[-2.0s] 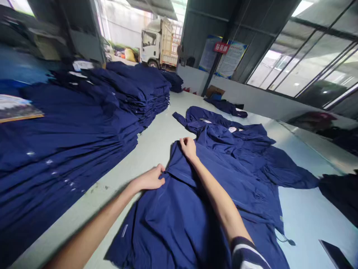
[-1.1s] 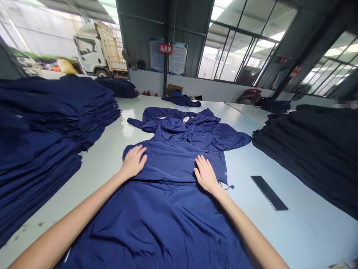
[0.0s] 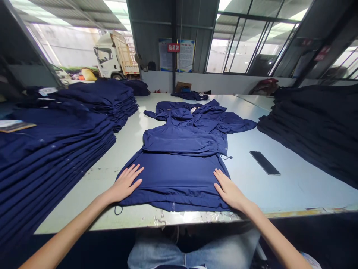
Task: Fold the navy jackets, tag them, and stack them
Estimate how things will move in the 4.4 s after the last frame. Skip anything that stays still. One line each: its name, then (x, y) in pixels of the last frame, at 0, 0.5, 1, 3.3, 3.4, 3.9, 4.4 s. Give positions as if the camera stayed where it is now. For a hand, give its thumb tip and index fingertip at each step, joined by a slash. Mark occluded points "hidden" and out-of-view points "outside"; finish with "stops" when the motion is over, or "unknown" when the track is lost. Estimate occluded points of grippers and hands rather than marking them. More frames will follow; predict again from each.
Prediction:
left hand: (141, 180)/(144, 169) (144, 161)/(147, 160) (176, 115)/(173, 115) (179, 118)/(174, 121) (177, 119)/(174, 121) (171, 123)/(168, 126) (175, 143)/(175, 133)
right hand: (214, 185)/(212, 173) (219, 164)/(214, 161) (189, 116)/(191, 116) (176, 123)/(174, 129) (177, 125)/(175, 131) (189, 124)/(191, 130) (186, 137)/(185, 133)

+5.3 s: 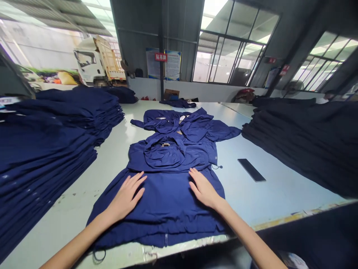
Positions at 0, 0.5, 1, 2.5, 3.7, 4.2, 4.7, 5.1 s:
navy hooded jacket: (165, 187) (164, 195) (167, 183) (166, 170) (167, 161) (173, 189) (173, 190) (175, 193)
left hand: (143, 189)/(148, 178) (111, 257)/(120, 227) (93, 195)/(97, 179) (136, 154)/(133, 154) (112, 172)/(119, 173) (125, 167)/(122, 167) (168, 155)/(168, 150) (172, 166)/(170, 160)
right hand: (190, 184)/(187, 172) (214, 233)/(206, 212) (231, 183)/(227, 177) (164, 163)/(159, 163) unknown

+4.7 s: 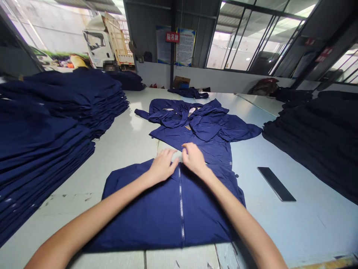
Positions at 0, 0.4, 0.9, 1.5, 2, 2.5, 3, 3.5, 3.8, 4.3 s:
left hand: (174, 158)/(174, 152) (177, 170)/(175, 161) (175, 167)/(174, 159) (167, 172)/(171, 174) (167, 174)/(172, 176) (168, 173)/(173, 174) (168, 174)/(173, 173) (171, 170)/(173, 173) stops
right hand: (188, 151)/(185, 147) (180, 162)/(180, 162) (182, 162)/(180, 158) (180, 168)/(177, 170) (181, 166)/(177, 169) (180, 170)/(178, 171) (181, 169)/(178, 165) (178, 170)/(175, 170) (177, 162)/(177, 168) (189, 171)/(185, 173)

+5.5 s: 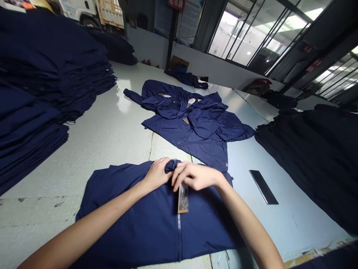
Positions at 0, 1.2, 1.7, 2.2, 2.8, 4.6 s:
navy hooded jacket: (171, 213) (171, 204) (170, 210) (169, 212) (169, 214) (179, 232)
printed cardboard hang tag: (183, 198) (186, 192) (184, 187) (183, 180) (182, 174) (197, 182)
left hand: (172, 170)/(172, 167) (169, 168)/(174, 172) (177, 176)/(172, 171) (174, 159)/(175, 156) (176, 172)/(179, 172) (245, 202)/(241, 198)
right hand: (184, 181)/(179, 194) (176, 169)/(173, 167) (180, 174)/(178, 170) (179, 161)/(181, 161) (179, 194)/(173, 174) (249, 248)/(244, 244)

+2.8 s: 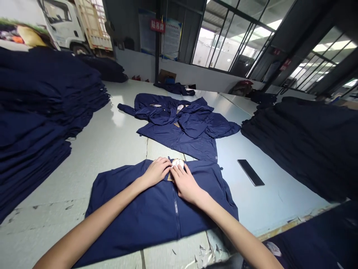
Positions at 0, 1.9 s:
navy hooded jacket: (168, 203) (176, 211)
printed cardboard hang tag: (176, 167) (188, 170)
left hand: (171, 167)/(174, 167) (231, 182)/(228, 180)
right hand: (175, 186)/(169, 169) (237, 219)/(234, 217)

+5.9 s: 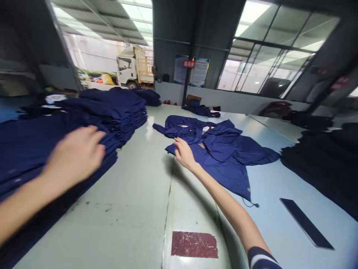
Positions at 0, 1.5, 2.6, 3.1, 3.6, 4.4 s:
navy hooded jacket: (221, 155) (220, 199) (215, 236) (205, 194) (190, 181) (203, 167)
left hand: (126, 151)/(128, 140) (186, 193)/(198, 189) (206, 225)/(206, 216) (177, 172)/(178, 167) unknown
right hand: (177, 150)/(172, 144) (239, 217)/(234, 202) (200, 173)/(201, 166) (236, 139)/(238, 139) (243, 203)/(248, 213) (246, 186)/(245, 174)

